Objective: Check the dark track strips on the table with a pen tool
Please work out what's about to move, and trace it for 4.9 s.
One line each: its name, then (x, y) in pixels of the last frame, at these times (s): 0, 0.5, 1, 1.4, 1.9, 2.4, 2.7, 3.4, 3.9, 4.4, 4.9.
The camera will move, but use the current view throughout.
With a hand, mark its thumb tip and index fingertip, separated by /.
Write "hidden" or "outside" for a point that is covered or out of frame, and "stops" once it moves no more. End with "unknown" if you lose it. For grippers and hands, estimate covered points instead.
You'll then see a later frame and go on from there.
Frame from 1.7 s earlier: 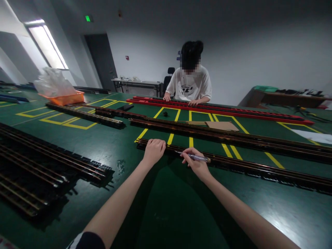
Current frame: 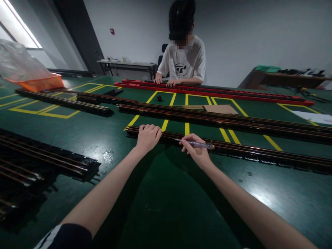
clear purple pen tool: (197, 145) (200, 144) (203, 144) (201, 144) (207, 144) (204, 143) (204, 143) (201, 143) (205, 142) stops
long dark track strip with copper rails: (276, 158) (275, 157) (273, 157) (271, 157) (271, 157) (272, 156) (271, 156) (261, 154) (258, 154) stops
left hand: (161, 129)/(160, 132) (158, 129)/(157, 132) (157, 128)/(156, 131) (156, 128)/(156, 131) (156, 128)/(156, 131) (159, 129)/(160, 129) (170, 132)/(171, 130) (162, 128)/(162, 132) (159, 127)/(160, 132) stops
right hand: (181, 140)/(182, 141) (184, 140)/(185, 142) (186, 139)/(187, 141) (184, 140)/(185, 141) (189, 138)/(190, 141) (186, 139)/(188, 141) stops

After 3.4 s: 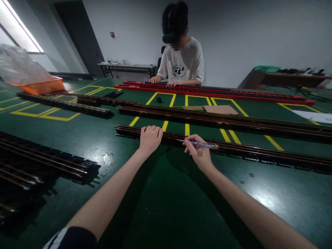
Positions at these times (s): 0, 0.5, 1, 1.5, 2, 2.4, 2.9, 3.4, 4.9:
clear purple pen tool: (201, 145) (205, 143) (205, 144) (204, 144) (204, 144) (205, 144) (212, 146) (221, 147) (213, 147)
long dark track strip with copper rails: (262, 155) (259, 154) (258, 154) (258, 154) (253, 153) (253, 153) (255, 154) (255, 153) (244, 151)
left hand: (162, 129)/(162, 133) (158, 129)/(159, 133) (157, 129)/(158, 133) (157, 129)/(158, 132) (174, 133)/(174, 135) (174, 132)/(174, 135) (175, 133)/(175, 135) stops
right hand: (184, 140)/(185, 142) (188, 139)/(188, 141) (188, 139)/(188, 142) (186, 140)/(187, 142) (187, 140)/(188, 143) (188, 139)/(188, 142) (194, 142)/(194, 143) (201, 141)/(200, 143) (196, 143)/(194, 144)

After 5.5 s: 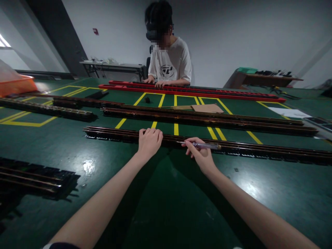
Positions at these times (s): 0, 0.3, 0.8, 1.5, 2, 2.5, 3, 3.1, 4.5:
long dark track strip with copper rails: (223, 147) (218, 146) (217, 147) (217, 146) (212, 145) (206, 145) (204, 144) (204, 144) (198, 143)
left hand: (162, 132)/(161, 136) (158, 131)/(158, 135) (157, 131)/(158, 135) (169, 137)/(169, 135) (162, 132)/(162, 135) (155, 131)/(157, 135) (154, 131)/(155, 134) (154, 131)/(155, 134) (161, 131)/(158, 135)

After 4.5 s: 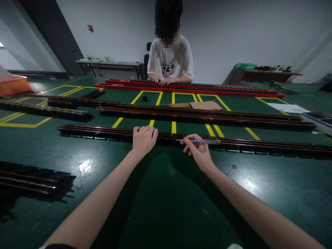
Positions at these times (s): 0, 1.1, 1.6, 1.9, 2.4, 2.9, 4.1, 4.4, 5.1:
long dark track strip with copper rails: (195, 141) (192, 141) (192, 140) (191, 140) (190, 140) (185, 139) (181, 139) stops
left hand: (157, 129)/(155, 134) (157, 130)/(157, 132) (164, 132)/(164, 133) (161, 130)/(161, 133) (159, 130)/(160, 134) (154, 129)/(156, 134) (147, 128)/(151, 133) (147, 128)/(150, 133) (161, 133)/(162, 131)

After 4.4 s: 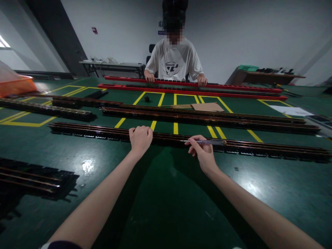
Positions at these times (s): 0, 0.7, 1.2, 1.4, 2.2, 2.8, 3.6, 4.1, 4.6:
long dark track strip with copper rails: (183, 140) (182, 141) (181, 141) (181, 141) (180, 141) (178, 141) (175, 141) stops
left hand: (149, 129)/(153, 134) (164, 134)/(164, 132) (171, 140)/(168, 133) (170, 141)/(168, 133) stops

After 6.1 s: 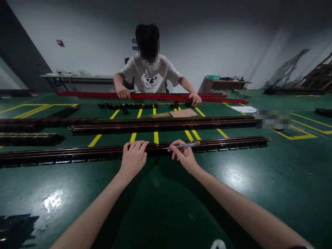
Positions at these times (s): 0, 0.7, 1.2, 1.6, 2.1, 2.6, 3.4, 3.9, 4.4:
long dark track strip with copper rails: (156, 149) (155, 150) (155, 150) (156, 150) (156, 150) (153, 150) (143, 150) stops
left hand: (145, 150)/(148, 143) (142, 150)/(148, 144) (147, 151)/(148, 143) (154, 151)/(147, 144) (154, 151)/(147, 144) (150, 150)/(148, 143) (144, 149)/(149, 141) stops

